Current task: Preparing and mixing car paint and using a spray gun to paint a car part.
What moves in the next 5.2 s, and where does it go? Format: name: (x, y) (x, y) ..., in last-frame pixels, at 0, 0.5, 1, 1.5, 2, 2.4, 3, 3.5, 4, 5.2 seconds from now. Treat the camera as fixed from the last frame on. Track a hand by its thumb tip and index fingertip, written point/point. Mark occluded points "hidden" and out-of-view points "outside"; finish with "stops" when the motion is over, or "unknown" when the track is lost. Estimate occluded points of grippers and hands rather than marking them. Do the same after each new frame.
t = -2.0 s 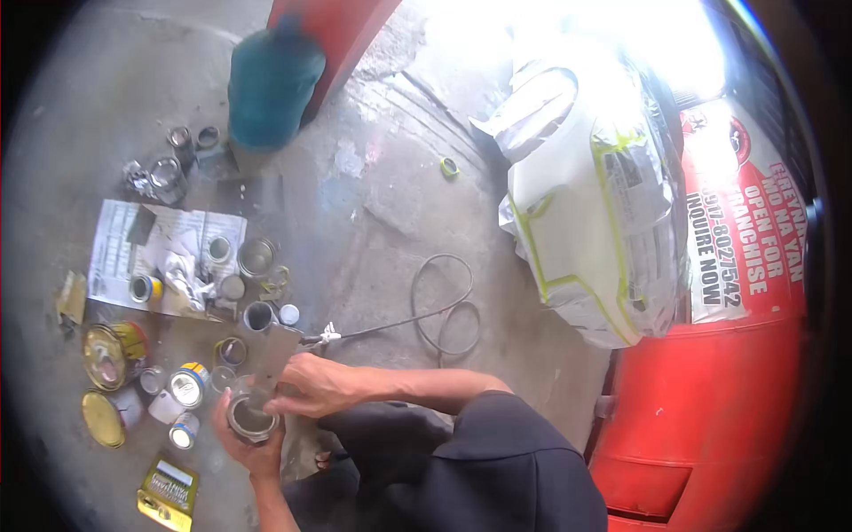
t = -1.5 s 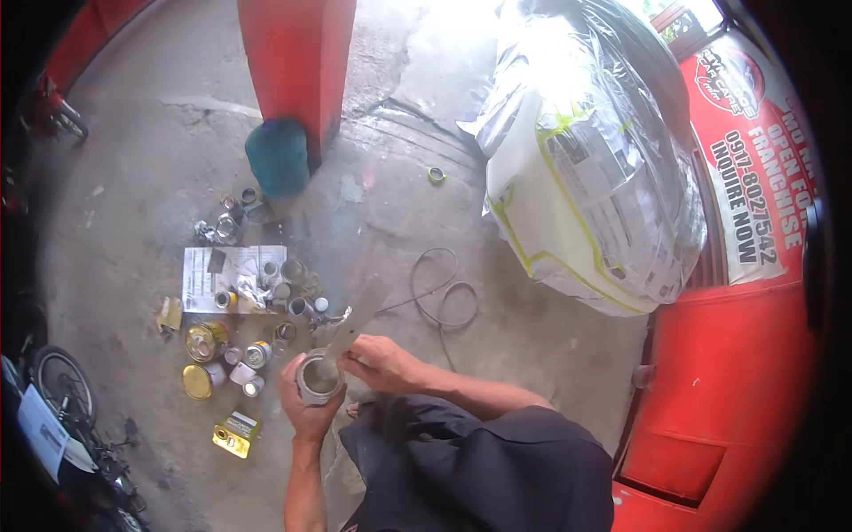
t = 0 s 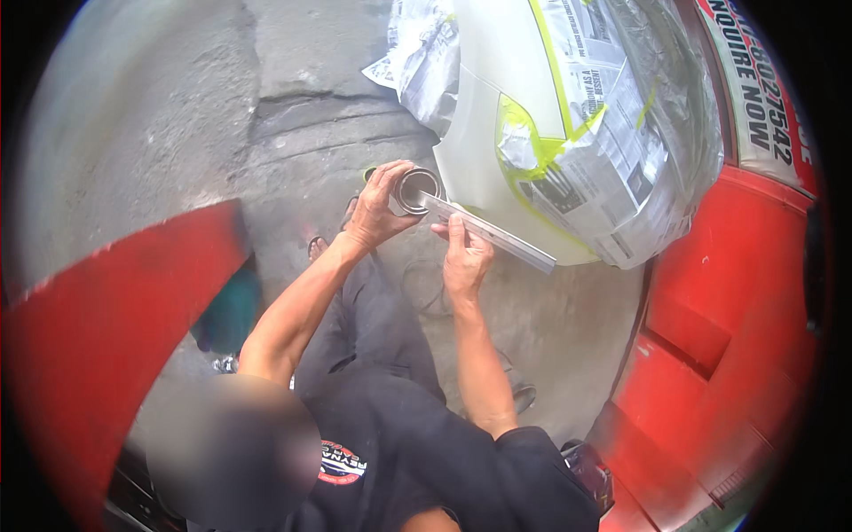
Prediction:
small open tin of white paint: (417, 192) (433, 123) (438, 109) (436, 108) (433, 107) (359, 72) outside hidden hidden hidden
flat metal stirring stick: (486, 231) (489, 158) (482, 142) (478, 145) (480, 155) (405, 71) outside hidden hidden hidden
left hand: (418, 210)/(412, 163) (433, 142)/(431, 100) (437, 126)/(436, 90) unknown
right hand: (457, 215)/(447, 211) (463, 144)/(458, 141) (480, 138)/(470, 139) (484, 149)/(473, 149) (471, 150)/(466, 149) (368, 68)/(372, 59) outside unknown

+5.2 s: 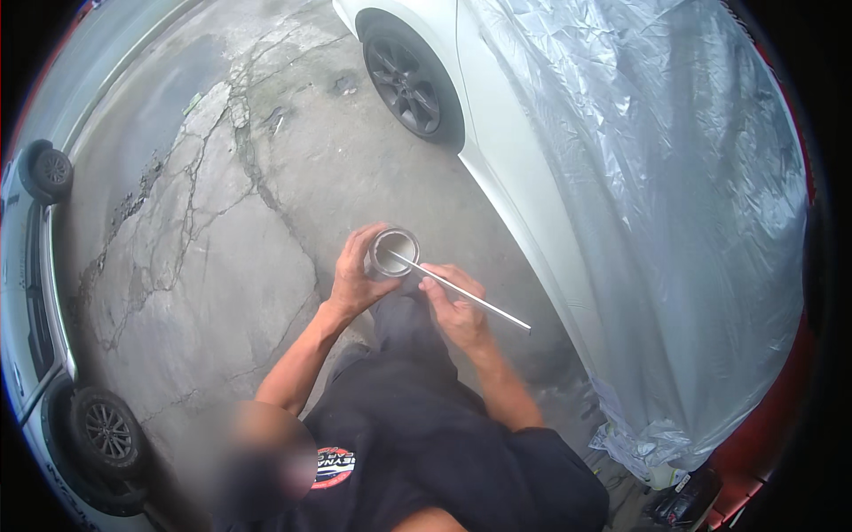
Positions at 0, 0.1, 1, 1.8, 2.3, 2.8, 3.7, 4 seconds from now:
small open tin of white paint: (394, 253) (389, 219) (386, 85) (399, 105) (394, 111) (388, 108) (436, 89) (443, 78)
flat metal stirring stick: (461, 290) (451, 251) (413, 98) (424, 115) (423, 128) (416, 126) (460, 112) (471, 105)
left hand: (397, 274)/(385, 228) (392, 239)/(381, 193) (382, 99)/(386, 71) (398, 116)/(400, 97) (391, 122)/(396, 105) (388, 121)/(392, 101) (433, 101)/(439, 81) (440, 90)/(445, 69)
right hand: (428, 280)/(425, 266) (424, 234)/(420, 222) (395, 91)/(397, 93) (402, 113)/(418, 98) (438, 106)/(448, 94) (433, 93)/(445, 81) (459, 105)/(463, 105) (477, 107)/(478, 105)

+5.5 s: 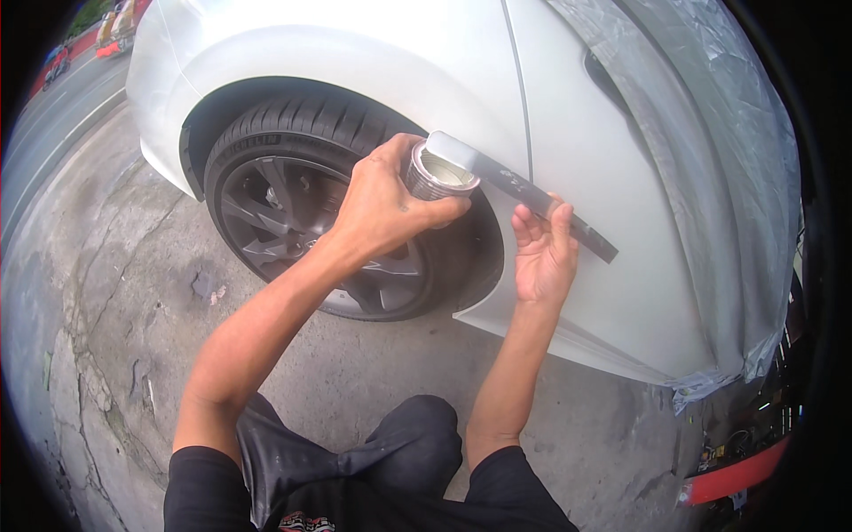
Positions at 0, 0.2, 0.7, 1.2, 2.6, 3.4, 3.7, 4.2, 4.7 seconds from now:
small open tin of white paint: (442, 172) (441, 168) (441, 166) (431, 176) (439, 197) (442, 193) (443, 194) (433, 235) (449, 347)
flat metal stirring stick: (524, 192) (524, 190) (523, 187) (536, 201) (528, 221) (526, 220) (527, 220) (531, 262) (565, 340)
left hand: (458, 202)/(423, 151) (458, 199)/(423, 150) (457, 198)/(423, 153) (448, 210)/(417, 157) (451, 229)/(422, 181) (455, 226)/(426, 177) (456, 227)/(427, 180) (445, 264)/(423, 213) (453, 380)/(458, 320)
right hand: (572, 207)/(546, 196) (570, 206)/(544, 194) (568, 201)/(542, 191) (576, 200)/(551, 194) (570, 231)/(542, 220) (568, 233)/(543, 218) (567, 234)/(542, 220) (560, 260)/(534, 252) (538, 331)/(530, 326)

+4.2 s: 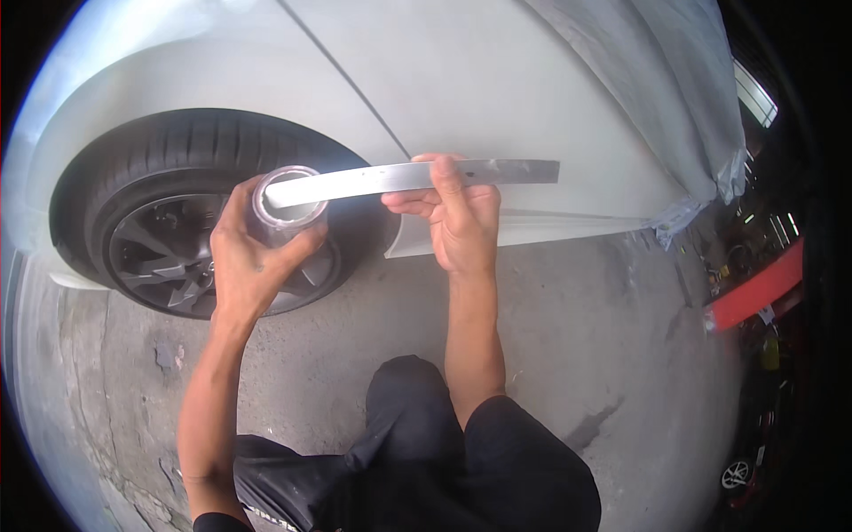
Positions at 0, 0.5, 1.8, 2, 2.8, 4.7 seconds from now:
small open tin of white paint: (289, 202) (360, 317) hidden hidden hidden (761, 243)
flat metal stirring stick: (413, 176) (490, 255) hidden hidden hidden (778, 259)
left hand: (314, 227)/(273, 184) (386, 349)/(357, 281) unknown
right hand: (446, 157)/(412, 162) (437, 267)/(431, 259) unknown

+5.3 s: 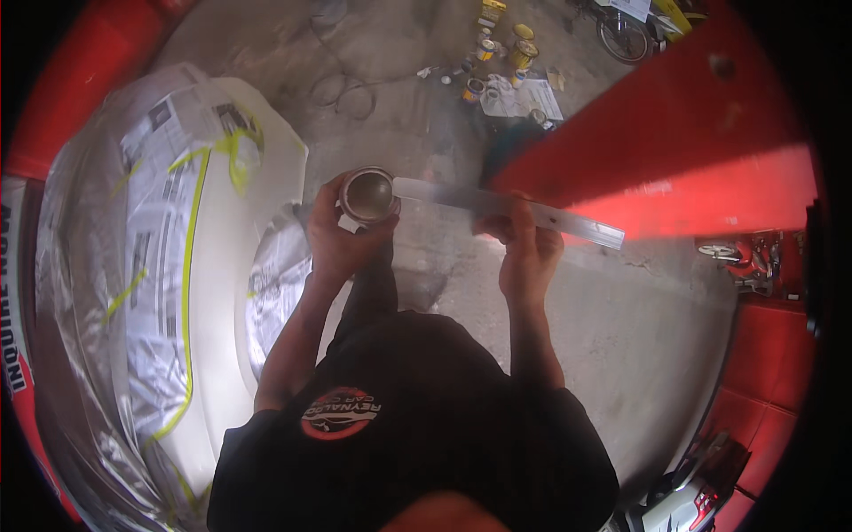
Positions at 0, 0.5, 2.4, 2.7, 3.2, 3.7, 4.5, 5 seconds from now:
small open tin of white paint: (369, 196) outside outside (466, 14) (467, 39) stops
flat metal stirring stick: (510, 209) (492, 43) (480, 22) (480, 47) (477, 55) (477, 60) (467, 50) (468, 50)
left hand: (393, 218)/(356, 175) (388, 9)/outside outside (460, 18)/(474, 12) (459, 43)/(474, 39) stops
right hand: (524, 205)/(507, 196) (509, 48)/(500, 46) (478, 20)/(478, 24) (482, 44)/(481, 50) (475, 50)/(477, 53) (471, 54)/(468, 58) (467, 46)/(470, 47) (469, 45)/(472, 46)

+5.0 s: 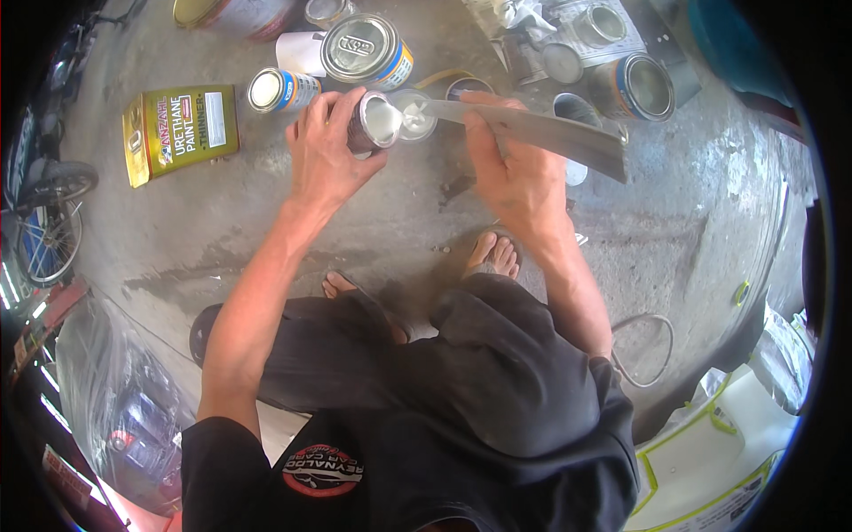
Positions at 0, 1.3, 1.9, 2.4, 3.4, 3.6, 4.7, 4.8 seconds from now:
small open tin of white paint: (375, 122) (354, 132) outside outside outside stops
flat metal stirring stick: (519, 125) (532, 122) (498, 163) (498, 185) (404, 29) (374, 37) (382, 31) (382, 31)
left hand: (375, 151)/(364, 94) (383, 160)/(339, 110) (440, 9)/outside (429, 23)/outside outside outside (427, 13)/outside (429, 12)/outside
right hand: (470, 122)/(468, 107) (492, 118)/(489, 100) (467, 147)/(468, 123) (459, 162)/(461, 134) (403, 17)/(389, 30) (356, 27)/(345, 43) (378, 121)/(358, 124) (402, 142)/(379, 140)

